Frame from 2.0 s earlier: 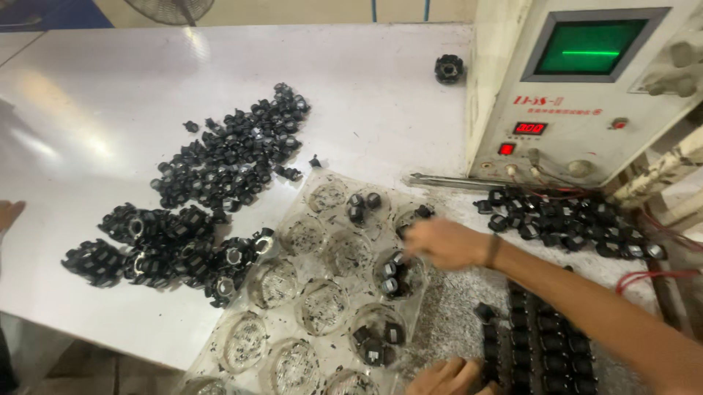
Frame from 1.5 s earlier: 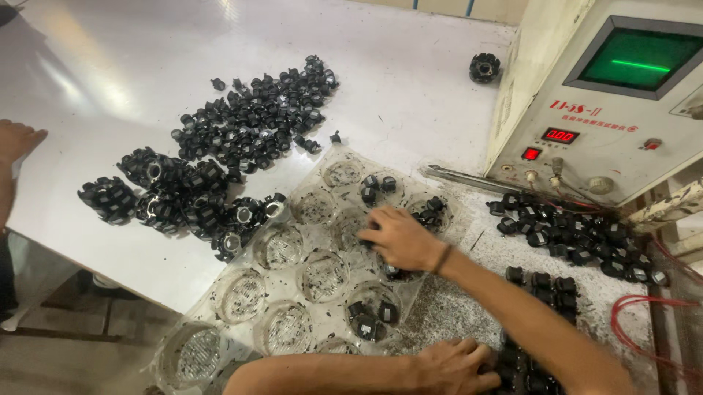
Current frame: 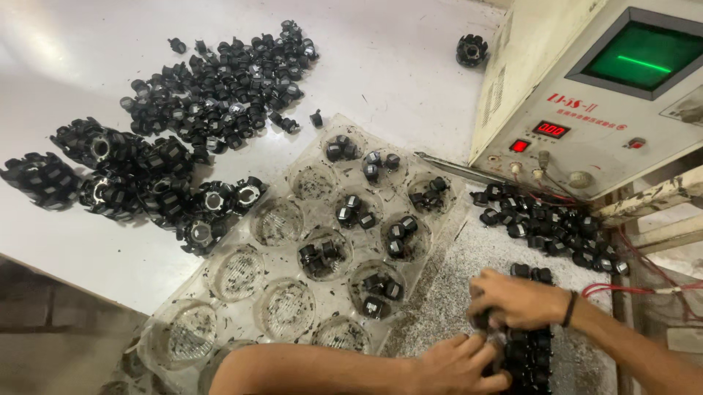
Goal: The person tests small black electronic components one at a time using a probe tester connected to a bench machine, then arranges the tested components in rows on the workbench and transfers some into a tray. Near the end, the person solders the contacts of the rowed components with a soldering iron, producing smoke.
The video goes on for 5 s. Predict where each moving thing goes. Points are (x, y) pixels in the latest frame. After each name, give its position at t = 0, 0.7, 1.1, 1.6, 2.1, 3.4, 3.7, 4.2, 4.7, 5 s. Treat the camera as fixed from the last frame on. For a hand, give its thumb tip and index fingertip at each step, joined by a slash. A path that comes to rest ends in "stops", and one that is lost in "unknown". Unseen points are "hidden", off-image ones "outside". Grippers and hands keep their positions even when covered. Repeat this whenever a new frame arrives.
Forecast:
clear plastic tray with round pockets: (324, 255) (324, 255) (324, 255) (324, 255) (324, 255) (324, 255) (324, 255) (324, 255) (324, 255) (294, 233)
left hand: (484, 389)/(493, 370) (317, 230)/(297, 207) (292, 207)/(269, 200) (294, 205)/(272, 194) outside/(532, 394) (269, 261)/(252, 240) outside/(513, 367) (460, 354)/(471, 329) (196, 298)/(174, 291) (211, 362)/(177, 355)
right hand: (491, 323)/(472, 314) (520, 277)/(490, 278) (489, 286)/(468, 270) (484, 310)/(451, 318) (367, 288)/(344, 285) (455, 320)/(412, 324) (568, 380)/(532, 361) (533, 346)/(528, 321) (258, 365)/(258, 348) (378, 224)/(383, 214)

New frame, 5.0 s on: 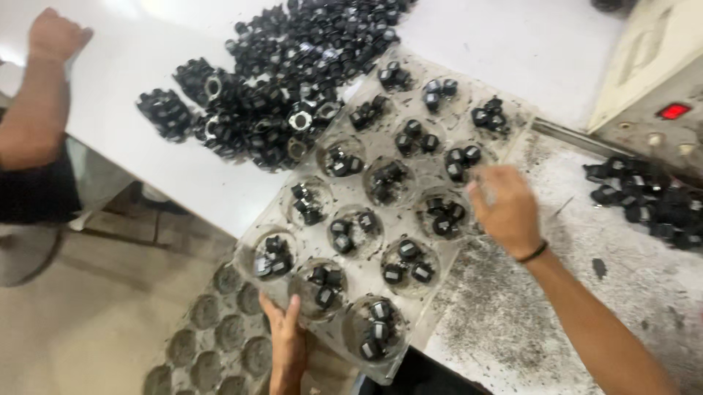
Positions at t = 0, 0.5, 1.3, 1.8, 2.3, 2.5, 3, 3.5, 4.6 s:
clear plastic tray with round pockets: (386, 187) (398, 178) (462, 107) (493, 0) outside stops
black stator with metal center ring: (325, 113) (325, 113) (325, 113) (325, 113) (325, 113) (325, 113) (325, 113) (325, 113) (302, 162)
left hand: (292, 295)/(262, 284) (322, 288)/(298, 269) (413, 188)/(386, 182) (487, 60)/(433, 69) (289, 39)/(251, 37) (318, 45)/(287, 37) (369, 141)/(341, 113) (336, 137)/(319, 131) (327, 183)/(281, 151)
right hand: (469, 188)/(476, 178) (541, 131)/(534, 146) (552, 75)/(564, 70) (524, 27)/(528, 12) (399, 99)/(414, 60) (354, 70)/(374, 32) (356, 91)/(348, 75) (341, 114)/(337, 108) (311, 191)/(285, 150)

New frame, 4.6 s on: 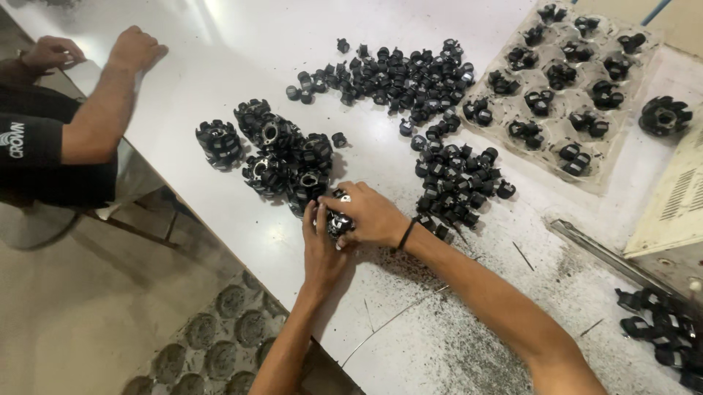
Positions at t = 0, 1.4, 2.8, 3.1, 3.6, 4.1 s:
left hand: (355, 240)/(321, 204) (464, 128)/(458, 106) (613, 331)/(608, 283) (446, 321)/(462, 286) (643, 339)/(640, 294) (563, 343)/(587, 333)
right hand: (339, 246)/(323, 201) (444, 146)/(462, 111) outside outside outside/(596, 385) (590, 390)/(597, 367)

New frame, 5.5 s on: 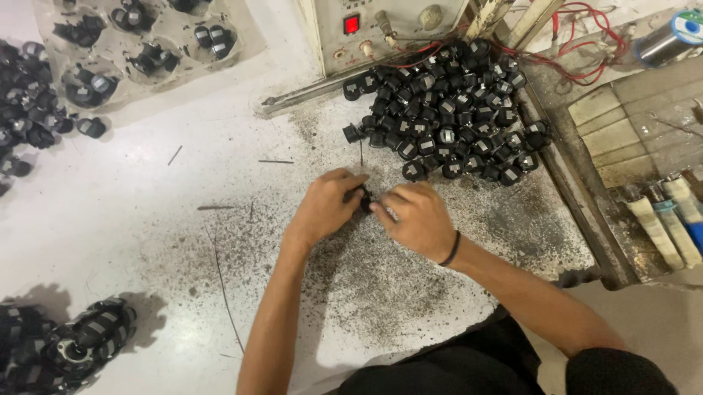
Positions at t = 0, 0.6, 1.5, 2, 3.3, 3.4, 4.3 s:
left hand: (360, 192)/(369, 176) (368, 212)/(373, 185) (373, 231)/(378, 194) (376, 252)/(377, 193) (374, 248)/(376, 242) (376, 245)/(378, 240) (372, 265)/(376, 257)
right hand: (383, 203)/(390, 197) (383, 233)/(391, 220) (381, 252)/(395, 251) (405, 238)/(410, 221) (392, 274)/(395, 264) (390, 270)/(395, 264) (439, 189)/(440, 174)

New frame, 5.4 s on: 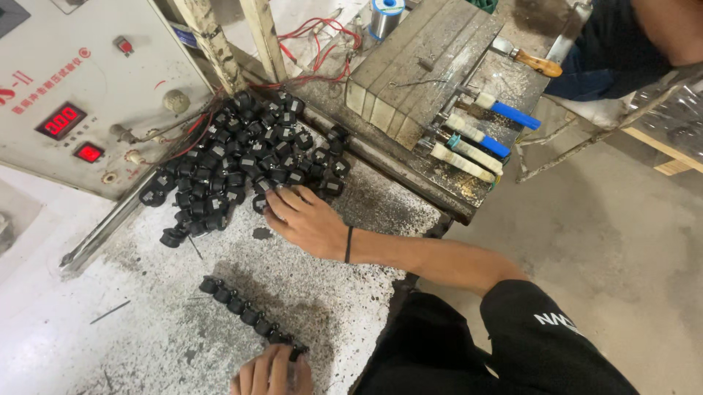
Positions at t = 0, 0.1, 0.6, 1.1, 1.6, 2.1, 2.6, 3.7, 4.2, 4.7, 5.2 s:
small black coil component: (263, 203) (262, 205) (262, 241) (318, 360) (301, 360) stops
small black coil component: hidden hidden hidden hidden hidden (203, 257) (200, 259) (212, 246) (217, 246) (213, 244) (207, 245)
small black coil component: hidden hidden hidden hidden hidden hidden (208, 236) (247, 236) (237, 248) (225, 253) (227, 260)
left hand: (297, 361)/(285, 350) (299, 355)/(289, 347) (301, 349)/(290, 342) (299, 356)/(296, 347) (300, 360)/(296, 350) (215, 304)/(208, 294) (206, 266)/(198, 251) (212, 249)/(208, 233) (220, 245)/(218, 227) (238, 259)/(230, 235) (246, 268)/(232, 235)
right hand: (290, 224)/(274, 210) (285, 224)/(270, 211) (268, 245)/(263, 241) (332, 356)/(333, 345) (307, 217)/(297, 209) (224, 261)/(234, 253) (229, 232)/(213, 224) (250, 239)/(235, 229) (250, 242)/(255, 239) (264, 263)/(269, 255) (275, 260)/(277, 256)

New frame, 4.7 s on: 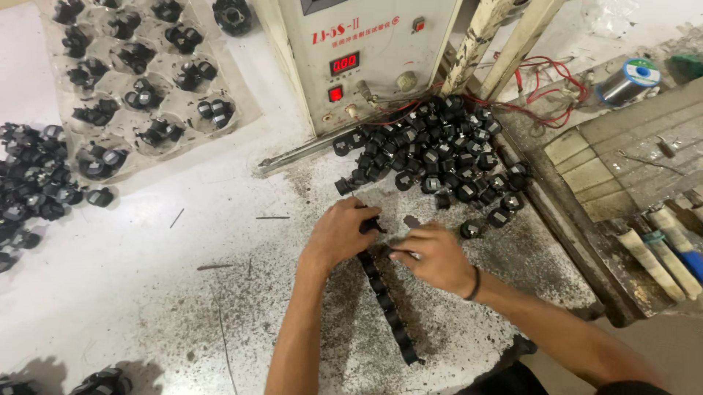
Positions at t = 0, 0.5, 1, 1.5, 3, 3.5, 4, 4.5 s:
left hand: (374, 236)/(376, 212) (379, 248)/(379, 214) (390, 267)/(382, 207) (390, 267)/(384, 204) (393, 281)/(394, 276) (402, 296)/(400, 294) (411, 316)/(410, 307) (408, 316)/(412, 309)
right hand: (393, 252)/(396, 247) (400, 254)/(402, 251) (428, 240)/(435, 230) (426, 206)/(429, 195) (430, 278)/(428, 269) (413, 315)/(421, 315) (448, 307)/(439, 289) (443, 196)/(452, 178)

